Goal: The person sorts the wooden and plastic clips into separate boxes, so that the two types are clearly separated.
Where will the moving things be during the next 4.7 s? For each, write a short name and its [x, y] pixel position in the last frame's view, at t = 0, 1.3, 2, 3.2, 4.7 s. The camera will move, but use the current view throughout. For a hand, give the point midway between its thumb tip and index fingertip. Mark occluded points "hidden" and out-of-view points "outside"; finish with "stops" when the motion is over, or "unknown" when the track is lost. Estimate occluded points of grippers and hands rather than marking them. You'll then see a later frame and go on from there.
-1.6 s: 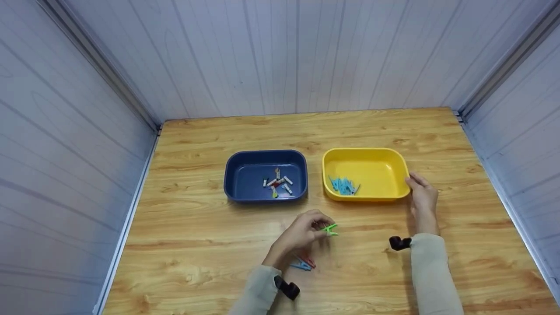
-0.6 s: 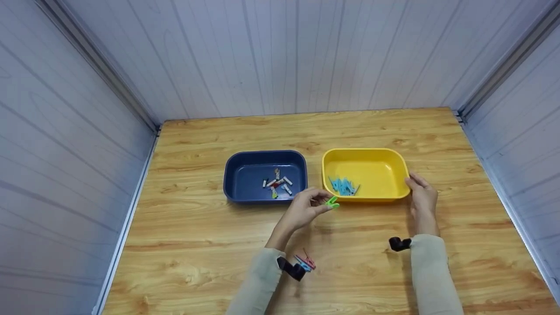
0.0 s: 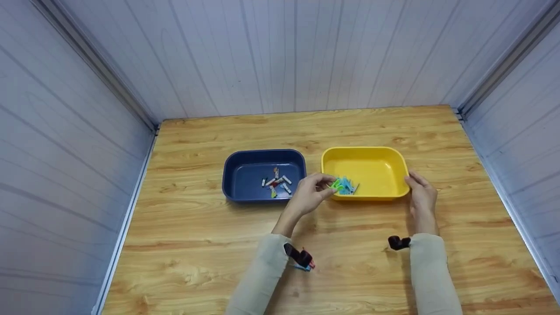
green plastic clip: [336, 185] [336, 172] [335, 190] stops
left hand: [333, 184] [333, 169] [333, 172] [329, 178] [320, 212]

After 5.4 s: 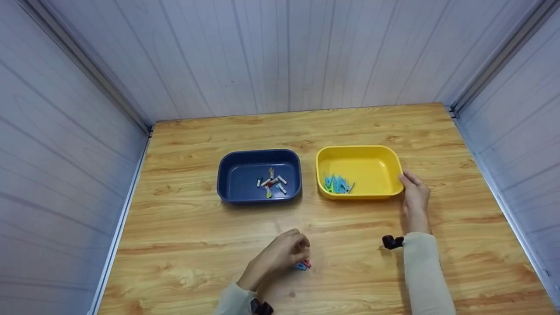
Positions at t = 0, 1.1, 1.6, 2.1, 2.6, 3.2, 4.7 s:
blue plastic clip: [300, 267] [298, 270] [303, 259] [305, 244] [307, 232] [312, 222] [334, 177]
left hand: [305, 248] [297, 266] [302, 257] [305, 243] [305, 232] [310, 221] [331, 177]

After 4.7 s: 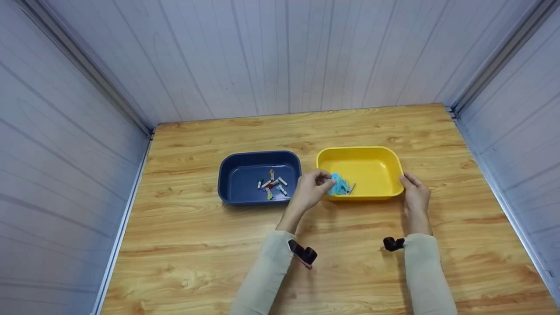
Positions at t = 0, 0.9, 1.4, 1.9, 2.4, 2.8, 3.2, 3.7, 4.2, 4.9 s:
left hand: [331, 178] [330, 172] [327, 172] [326, 178] [326, 195] [322, 215] [316, 236] [306, 257] [302, 255] [304, 253]

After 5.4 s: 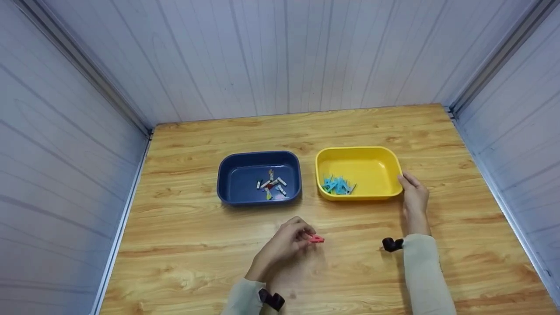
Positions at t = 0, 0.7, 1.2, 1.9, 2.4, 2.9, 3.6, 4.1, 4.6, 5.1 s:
red plastic clip: [316, 239] [325, 219] [328, 206] [332, 198] [333, 192] [334, 186] [335, 178] [336, 174] [338, 169] [342, 167]
left hand: [310, 237] [319, 218] [324, 206] [329, 198] [330, 194] [331, 188] [332, 180] [332, 176] [334, 171] [339, 169]

